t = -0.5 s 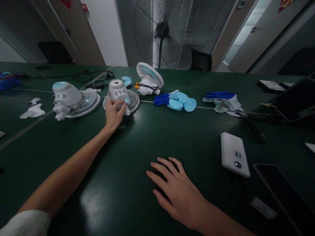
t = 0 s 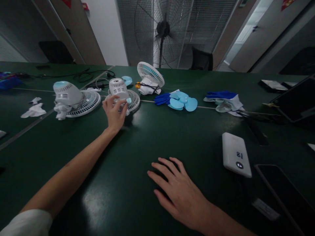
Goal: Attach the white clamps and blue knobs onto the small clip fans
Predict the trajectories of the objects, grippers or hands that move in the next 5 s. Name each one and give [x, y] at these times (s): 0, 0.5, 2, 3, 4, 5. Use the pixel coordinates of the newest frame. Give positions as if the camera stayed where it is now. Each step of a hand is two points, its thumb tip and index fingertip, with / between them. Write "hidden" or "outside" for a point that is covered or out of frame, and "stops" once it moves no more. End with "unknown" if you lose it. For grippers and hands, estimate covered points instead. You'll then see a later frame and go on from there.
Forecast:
small white clip fan with grey cord: [121, 95] [121, 95] [122, 95] [134, 114] [169, 141] [169, 141]
light blue screw knob: [129, 100] [135, 120] [135, 120] [135, 120] [135, 120] hidden
white plastic clamp: hidden hidden [157, 183] [157, 183] [157, 192] [146, 186]
left hand: [128, 105]/[127, 102] [129, 110]/[126, 98] [126, 114]/[126, 108] [134, 128]/[131, 129] [160, 209]/[160, 189] [145, 197]/[153, 192]
right hand: [157, 192]/[147, 175] [158, 192]/[147, 174] [154, 203]/[142, 182] [155, 200]/[143, 181] [182, 185]/[175, 193] [159, 196]/[156, 185]

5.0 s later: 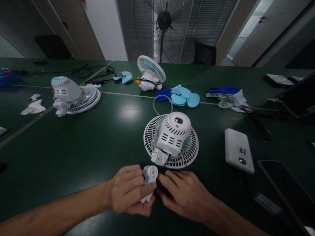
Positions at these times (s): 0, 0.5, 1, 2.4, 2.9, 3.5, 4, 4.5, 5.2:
light blue screw knob: hidden hidden hidden [182, 170] [173, 169] [166, 163] [165, 163] [166, 164] [167, 167]
white plastic clamp: [149, 182] [150, 180] [152, 178] [155, 169] [155, 167] [158, 171] [161, 170] [161, 173] [164, 175]
left hand: [148, 192]/[156, 188] [151, 194]/[159, 187] [153, 195]/[160, 187] [154, 181]/[162, 173] [155, 180]/[162, 171] [158, 184]/[165, 174] [154, 181]/[162, 162] [163, 171]/[167, 159] [164, 175]/[169, 163]
right hand: [161, 191]/[158, 181] [163, 183]/[158, 173] [165, 180]/[160, 175] [182, 176]/[178, 166] [178, 171]/[173, 166] [179, 170]/[170, 164] [176, 169]/[169, 162] [175, 171]/[168, 164] [173, 172]/[172, 169]

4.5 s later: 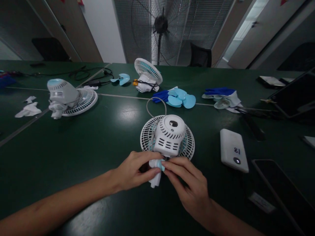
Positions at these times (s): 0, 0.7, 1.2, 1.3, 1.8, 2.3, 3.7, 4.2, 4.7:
right hand: [169, 171]/[163, 165] [168, 173]/[167, 170] [171, 174]/[166, 166] [172, 174]/[167, 166] [166, 174]/[166, 172] [167, 172]/[168, 175] [167, 173]/[165, 168] [170, 174]/[165, 165] [169, 174]/[164, 171]

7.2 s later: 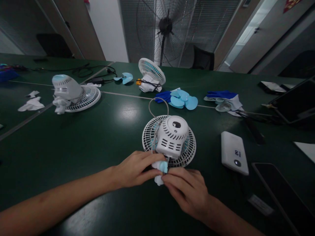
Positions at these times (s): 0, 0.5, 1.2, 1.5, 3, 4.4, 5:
left hand: [159, 174]/[165, 162] [160, 175]/[165, 162] [159, 175]/[164, 160] [160, 175]/[165, 162] [160, 176]/[165, 163] [159, 180]/[165, 166] [160, 180]/[165, 166]
right hand: [170, 182]/[162, 178] [171, 173]/[168, 166] [173, 171]/[167, 163] [170, 172]/[168, 165] [171, 199]/[159, 195] [170, 190]/[163, 190] [175, 174]/[167, 169]

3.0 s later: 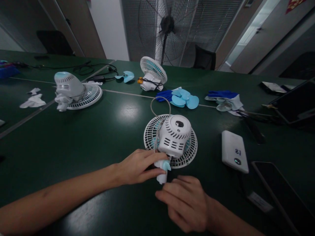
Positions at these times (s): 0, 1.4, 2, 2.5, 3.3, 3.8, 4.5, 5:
right hand: [174, 195]/[162, 190] [172, 187]/[165, 186] [177, 171]/[170, 166] [176, 181]/[167, 180] [175, 173]/[172, 171] [175, 171]/[169, 166] [175, 177]/[170, 174] [176, 172]/[170, 166]

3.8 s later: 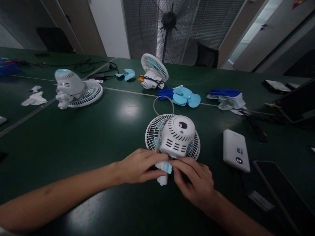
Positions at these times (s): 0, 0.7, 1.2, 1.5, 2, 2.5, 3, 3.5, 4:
right hand: [176, 169]/[171, 165] [176, 176]/[171, 173] [177, 170]/[171, 165] [177, 171]/[171, 165] [172, 171]/[173, 171] [173, 172]/[170, 166] [172, 170]/[172, 169] [175, 172]/[169, 165] [171, 169]/[174, 176]

